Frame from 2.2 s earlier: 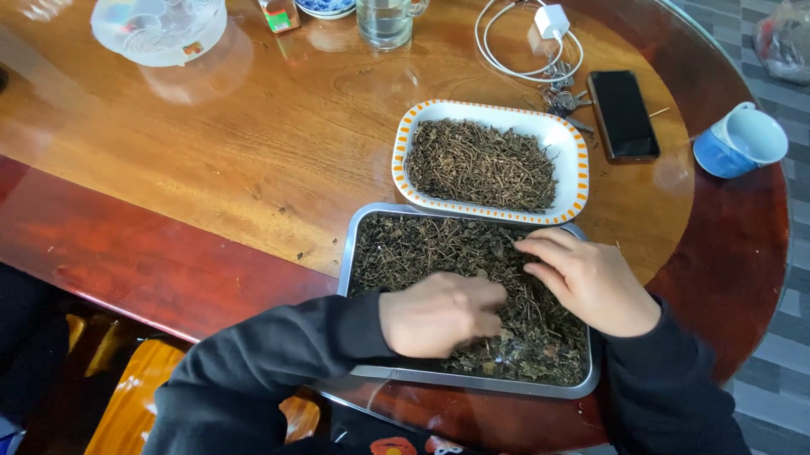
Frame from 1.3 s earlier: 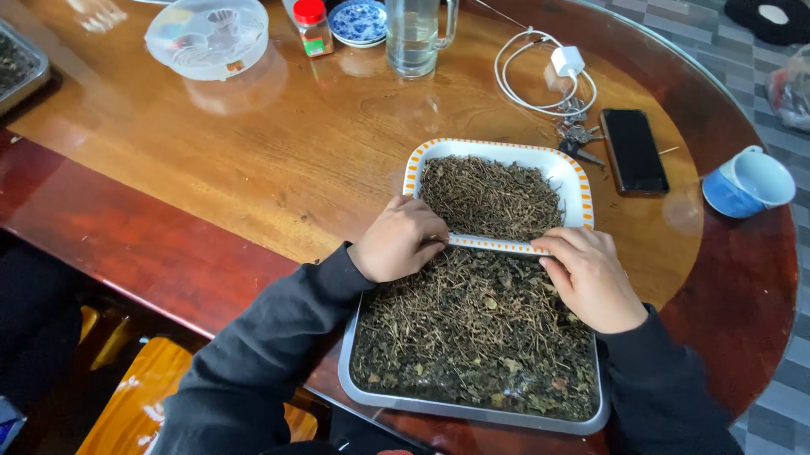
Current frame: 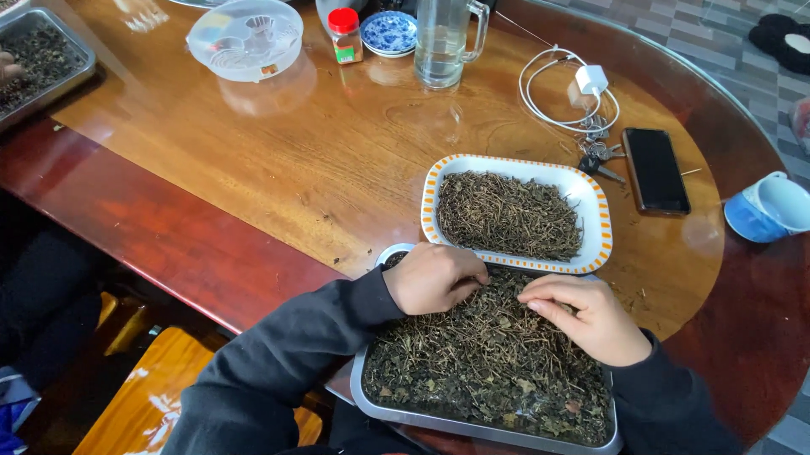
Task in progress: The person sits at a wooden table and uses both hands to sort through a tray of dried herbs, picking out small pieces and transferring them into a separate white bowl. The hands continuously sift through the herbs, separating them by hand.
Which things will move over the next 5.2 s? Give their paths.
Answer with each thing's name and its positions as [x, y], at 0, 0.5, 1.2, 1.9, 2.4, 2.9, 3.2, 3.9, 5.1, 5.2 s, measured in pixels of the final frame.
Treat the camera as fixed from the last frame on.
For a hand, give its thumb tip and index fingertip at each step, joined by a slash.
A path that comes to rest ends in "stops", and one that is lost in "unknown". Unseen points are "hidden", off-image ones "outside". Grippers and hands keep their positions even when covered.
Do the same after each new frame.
left hand: [477, 285]/[480, 281] [474, 287]/[489, 275] [476, 288]/[469, 283] [480, 281]/[498, 263] [473, 272]/[491, 267] [481, 272]/[491, 281] [479, 284]/[491, 283] [458, 249]/[479, 264] [453, 292]/[463, 294] [454, 292]/[463, 296]
right hand: [532, 300]/[520, 301] [568, 272]/[553, 288] [513, 314]/[516, 320] [542, 301]/[522, 291] [571, 282]/[551, 284] [521, 338]/[521, 334] [544, 316]/[541, 321] [559, 306]/[546, 311] [577, 228]/[555, 211] [568, 204]/[549, 185]

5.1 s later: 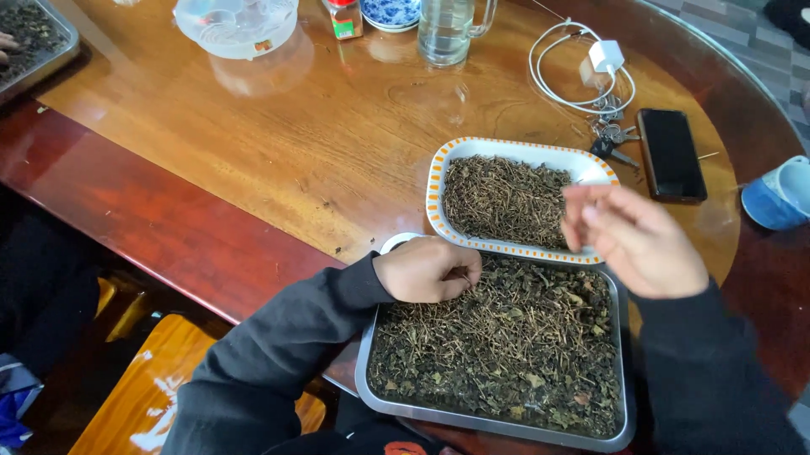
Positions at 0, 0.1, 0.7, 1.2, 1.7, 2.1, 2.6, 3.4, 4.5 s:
left hand: [457, 282]/[468, 285] [458, 282]/[468, 286] [468, 273]/[470, 272] [456, 267]/[469, 269] [479, 287]/[476, 286] [483, 294]/[478, 294] [483, 281]/[485, 283] [464, 306]/[462, 293] [462, 290]/[483, 288]
right hand: [589, 217]/[566, 198] [580, 191]/[560, 170] [504, 283]/[488, 282] [537, 313]/[532, 313] [553, 299]/[548, 305] [572, 271]/[563, 271] [563, 263]/[547, 245] [547, 323]/[557, 329] [529, 306]/[537, 311]

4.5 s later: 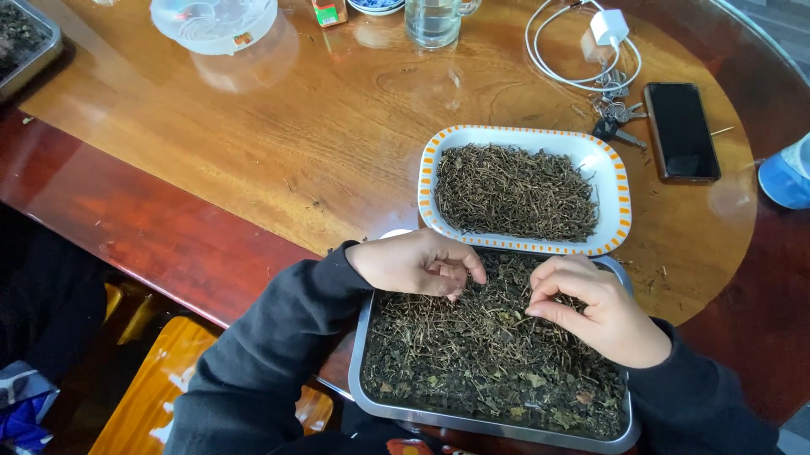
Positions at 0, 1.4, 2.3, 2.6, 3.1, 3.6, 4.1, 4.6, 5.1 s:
left hand: [456, 292]/[479, 289] [453, 299]/[445, 280] [459, 276]/[476, 276] [461, 272]/[476, 278] [476, 310]/[480, 307] [476, 303]/[480, 305] [479, 300]/[479, 299] [474, 299]/[481, 300] [474, 277]/[470, 280]
right hand: [527, 306]/[536, 311] [556, 311]/[566, 306] [563, 295]/[540, 280] [539, 301]/[536, 289] [546, 292]/[543, 301] [510, 338]/[506, 325] [511, 335]/[504, 327] [509, 340]/[513, 341] [550, 296]/[547, 301]

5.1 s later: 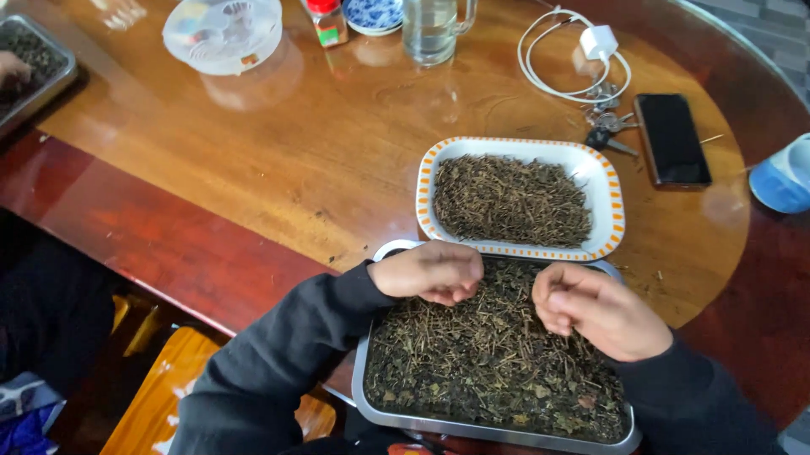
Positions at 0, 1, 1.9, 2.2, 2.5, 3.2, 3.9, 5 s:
small bunch of dried herb stems: hidden hidden [526, 304] [544, 299] [556, 295] [564, 290] hidden [548, 291]
left hand: [473, 283]/[469, 286] [474, 311]/[484, 312] [482, 306]/[484, 308] [478, 326]/[468, 314] [483, 315]/[475, 324] [484, 276]/[478, 283] [470, 240]/[477, 260] [474, 304]/[481, 308]
right hand: [547, 300]/[544, 305] [516, 325]/[522, 329] [530, 305]/[531, 312] [541, 302]/[541, 306] [555, 279]/[550, 287] [562, 274]/[545, 277] [511, 309]/[497, 286] [545, 297]/[532, 296]

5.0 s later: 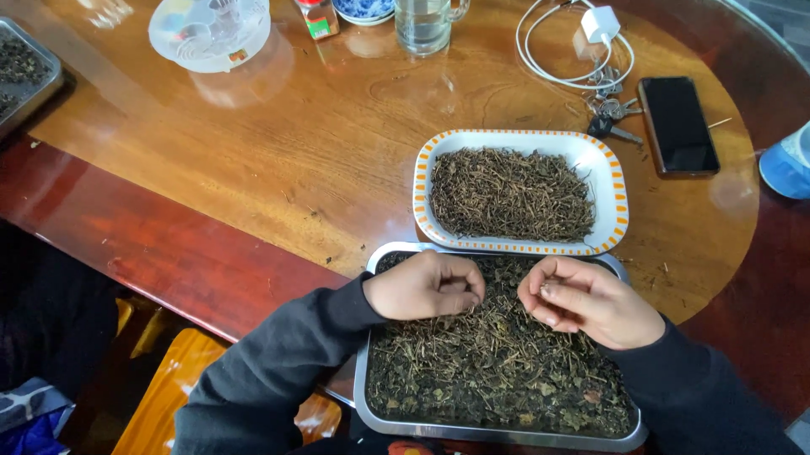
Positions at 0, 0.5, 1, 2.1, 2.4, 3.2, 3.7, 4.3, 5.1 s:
small bunch of dried herb stems: [548, 287] [548, 281] [549, 280] [527, 298] [544, 277] [581, 262] [572, 265] [553, 295] [530, 305]
left hand: [473, 302]/[479, 306] [467, 264]/[475, 272] [463, 297]/[449, 291] [465, 269]/[475, 272] [453, 266]/[474, 277] [431, 324]/[449, 321] [460, 308]/[467, 310] [463, 270]/[475, 275] [460, 278]/[469, 291]
right hand: [545, 293]/[532, 293] [547, 287]/[532, 286] [548, 280]/[532, 286] [532, 297]/[530, 297] [556, 279]/[544, 278] [585, 254]/[573, 245] [563, 277]/[553, 276] [519, 307]/[517, 301] [518, 310]/[515, 306]

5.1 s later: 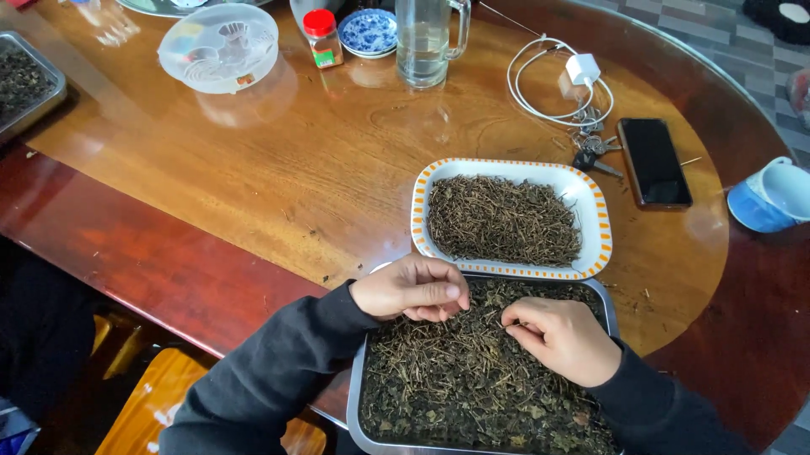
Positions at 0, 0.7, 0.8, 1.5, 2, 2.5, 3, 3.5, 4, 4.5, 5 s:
small bunch of dried herb stems: [521, 325] [550, 296] [551, 294] [551, 293] [550, 299] [555, 307] [557, 313] hidden hidden hidden [538, 339]
left hand: [457, 296]/[466, 308] [452, 326]/[445, 324] [454, 322]/[447, 320] [441, 317]/[436, 309] [442, 316]/[438, 314] [441, 322]/[442, 315] [446, 325]/[444, 316] [459, 328]/[441, 321] [456, 334]/[441, 319] [447, 333]/[445, 324] [446, 337]/[443, 326]
right hand: [510, 329]/[507, 326] [534, 307]/[533, 305] [535, 304]/[532, 304] [540, 298]/[534, 294] [545, 294]/[529, 284] [545, 286]/[540, 300] [543, 297]/[525, 302] [503, 376]/[496, 362] [494, 380]/[505, 376] [501, 387]/[499, 387] [512, 357]/[517, 359]

